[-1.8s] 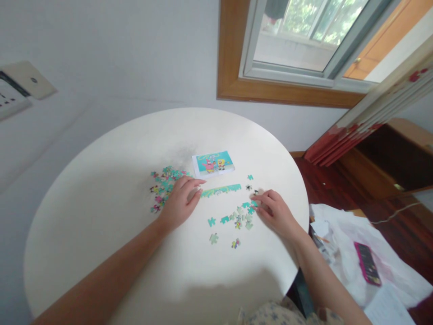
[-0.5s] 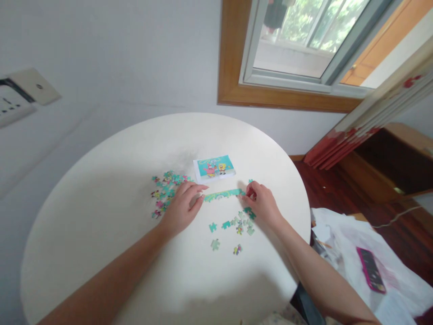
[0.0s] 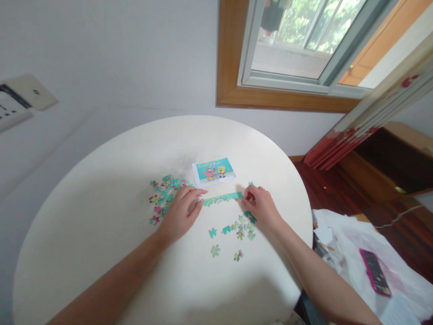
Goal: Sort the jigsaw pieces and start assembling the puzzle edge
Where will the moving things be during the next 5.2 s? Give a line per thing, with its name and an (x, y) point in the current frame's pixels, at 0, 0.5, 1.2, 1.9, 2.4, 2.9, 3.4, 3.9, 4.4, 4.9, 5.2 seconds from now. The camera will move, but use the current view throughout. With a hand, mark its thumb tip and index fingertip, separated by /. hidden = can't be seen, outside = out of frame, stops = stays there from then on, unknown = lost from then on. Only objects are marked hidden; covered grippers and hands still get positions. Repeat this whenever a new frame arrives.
right hand: (243, 200)/(246, 200) (243, 200)/(245, 200) (239, 205)/(245, 199) (241, 202)/(244, 199) (244, 201)/(245, 195) (248, 204)/(242, 200) (247, 204)/(243, 197) (245, 205)/(245, 199) (246, 205)/(245, 199) (262, 202)/(255, 201) (256, 215)/(247, 211)

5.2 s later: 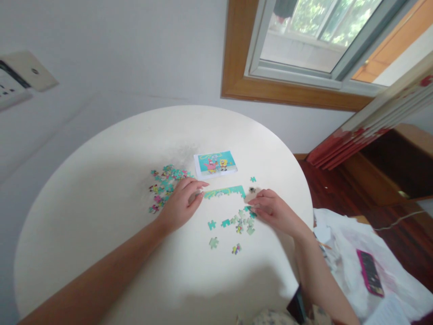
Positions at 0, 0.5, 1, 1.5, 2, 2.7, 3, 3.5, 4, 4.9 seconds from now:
teal jigsaw piece: (248, 209) (249, 213) (250, 206) (250, 205) (256, 201) stops
teal jigsaw edge piece: (212, 225) (212, 225) (212, 225) (212, 225) (212, 225) (212, 225) (212, 225) (213, 223) (212, 223) (219, 211)
left hand: (202, 192)/(207, 187) (201, 192)/(207, 187) (201, 192)/(207, 187) (201, 192)/(207, 187) (201, 192)/(207, 187) (201, 193)/(207, 187) (201, 193)/(208, 188) (202, 193)/(208, 188) (199, 190)/(207, 186) (212, 214)/(219, 204)
right hand: (256, 210)/(247, 205) (254, 214)/(250, 213) (256, 210)/(250, 206) (258, 208)/(251, 206) (265, 217)/(255, 211) (238, 225)/(230, 223) (214, 231)/(212, 220) (218, 227)/(215, 220) (218, 224)/(215, 225) (223, 215)/(224, 207)

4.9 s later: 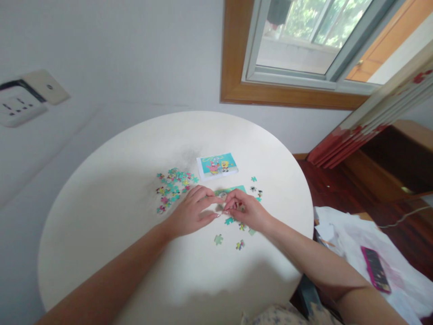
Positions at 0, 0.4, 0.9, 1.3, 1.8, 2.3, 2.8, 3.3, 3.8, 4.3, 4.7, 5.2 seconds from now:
teal jigsaw edge piece: (223, 209) hidden hidden hidden (253, 190) (253, 191) (253, 193) (253, 191) (240, 198) (207, 204) (203, 203) (203, 204)
left hand: (216, 212)/(222, 203) (214, 208)/(220, 201) (209, 202)/(217, 199) (209, 201)/(217, 198) (209, 200)/(217, 197) (209, 201)/(217, 197) (208, 200)/(217, 197) (208, 201)/(217, 198) (211, 202)/(217, 198) (202, 199)/(201, 202) (200, 200)/(199, 201) (194, 198)/(199, 193)
right hand: (227, 212)/(227, 205) (221, 213)/(224, 206) (217, 212)/(223, 208) (226, 207)/(228, 210) (257, 191)/(252, 187) (256, 194)/(251, 188) (257, 196)/(251, 191) (258, 193)/(251, 189) (244, 199)/(240, 196) (216, 204)/(209, 201) (215, 204)/(209, 206) (211, 213)/(205, 211)

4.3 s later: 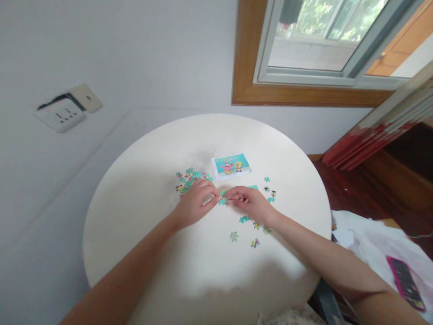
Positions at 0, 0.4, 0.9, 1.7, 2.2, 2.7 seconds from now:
left hand: (219, 197)/(218, 200) (215, 198)/(214, 199) (210, 195)/(215, 191) stops
right hand: (232, 201)/(225, 199) (230, 202)/(224, 203) (226, 211)/(221, 208) (221, 218)/(219, 205) (220, 218)/(218, 205) (277, 178)/(270, 174)

